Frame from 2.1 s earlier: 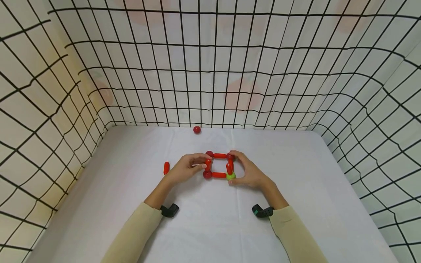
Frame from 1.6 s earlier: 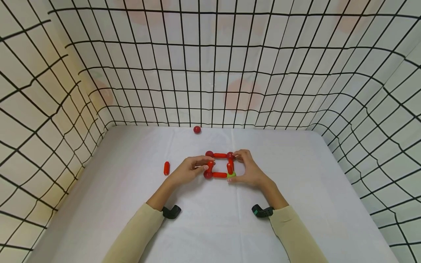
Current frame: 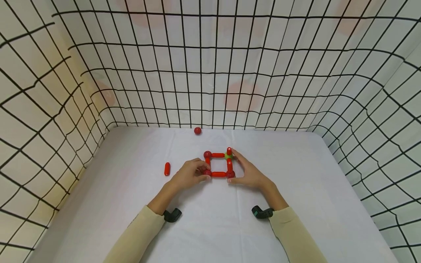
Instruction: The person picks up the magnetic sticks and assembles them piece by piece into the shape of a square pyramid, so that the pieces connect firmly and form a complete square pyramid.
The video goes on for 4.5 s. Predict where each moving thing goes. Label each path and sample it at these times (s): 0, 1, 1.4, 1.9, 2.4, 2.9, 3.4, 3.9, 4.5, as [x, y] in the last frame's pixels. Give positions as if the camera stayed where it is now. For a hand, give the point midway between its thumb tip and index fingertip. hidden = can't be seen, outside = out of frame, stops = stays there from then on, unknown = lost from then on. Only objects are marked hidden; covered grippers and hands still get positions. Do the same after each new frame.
red magnetic stick: [230, 166] [230, 166] [230, 166] [230, 166] [230, 166] [232, 163] [233, 158] [228, 152] [229, 152]
red magnetic stick: hidden [186, 169] [200, 162] [208, 164] [209, 166] [212, 169] [224, 172] [230, 167] [230, 168]
left hand: [213, 174] [192, 171] [205, 161] [212, 162] [214, 164] [208, 160] [209, 169] [212, 175] [195, 164]

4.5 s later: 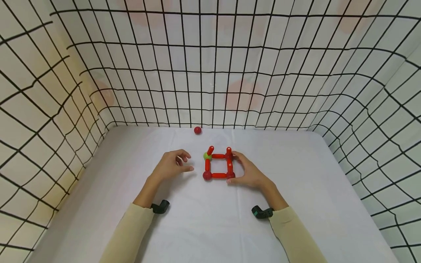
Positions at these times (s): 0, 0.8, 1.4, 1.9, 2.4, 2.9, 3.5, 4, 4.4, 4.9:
red magnetic stick: [168, 167] [169, 166] [199, 162] [210, 168] [209, 167] [211, 166] stops
left hand: [195, 164] [175, 164] [203, 160] [214, 165] [213, 168] [214, 165] [217, 164] [217, 165] [214, 156] [217, 160]
right hand: [231, 166] [231, 166] [231, 166] [231, 166] [236, 166] [230, 167] [229, 166] [229, 165] [236, 155] [229, 161]

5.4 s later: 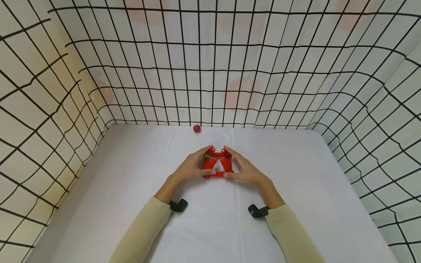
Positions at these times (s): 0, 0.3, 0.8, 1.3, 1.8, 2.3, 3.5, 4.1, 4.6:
red magnetic ball: [197, 129] [197, 129] [197, 129] [197, 129] [197, 129] [197, 129] [206, 140] [218, 152] [219, 155]
left hand: [217, 159] [218, 160] [218, 160] [216, 159] [203, 141] [204, 132] [210, 140] [222, 152] [223, 156]

